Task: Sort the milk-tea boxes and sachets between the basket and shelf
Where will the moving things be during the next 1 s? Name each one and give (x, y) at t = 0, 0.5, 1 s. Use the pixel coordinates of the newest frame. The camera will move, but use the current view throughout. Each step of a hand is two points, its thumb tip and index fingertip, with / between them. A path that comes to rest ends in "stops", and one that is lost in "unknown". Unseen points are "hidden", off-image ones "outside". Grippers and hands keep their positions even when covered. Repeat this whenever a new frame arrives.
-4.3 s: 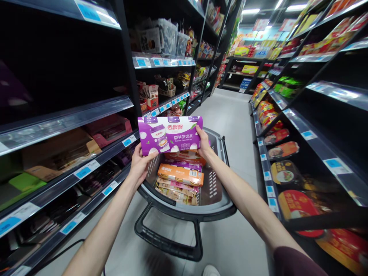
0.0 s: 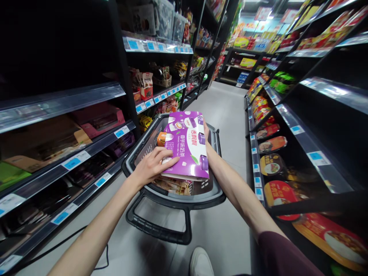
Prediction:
purple taro milk-tea box: (186, 145) (186, 145) (171, 144)
left hand: (167, 162)/(178, 158) (167, 162)/(179, 159) (166, 167)/(154, 143)

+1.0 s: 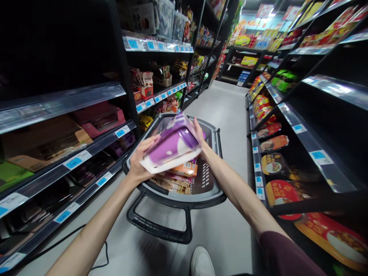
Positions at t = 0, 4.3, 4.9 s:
purple taro milk-tea box: (172, 143) outside outside
left hand: (166, 166)/(154, 143) (79, 110)/(59, 89) (163, 151)/(164, 141)
right hand: (196, 114)/(181, 121) (185, 154)/(182, 135) (182, 151)/(183, 137)

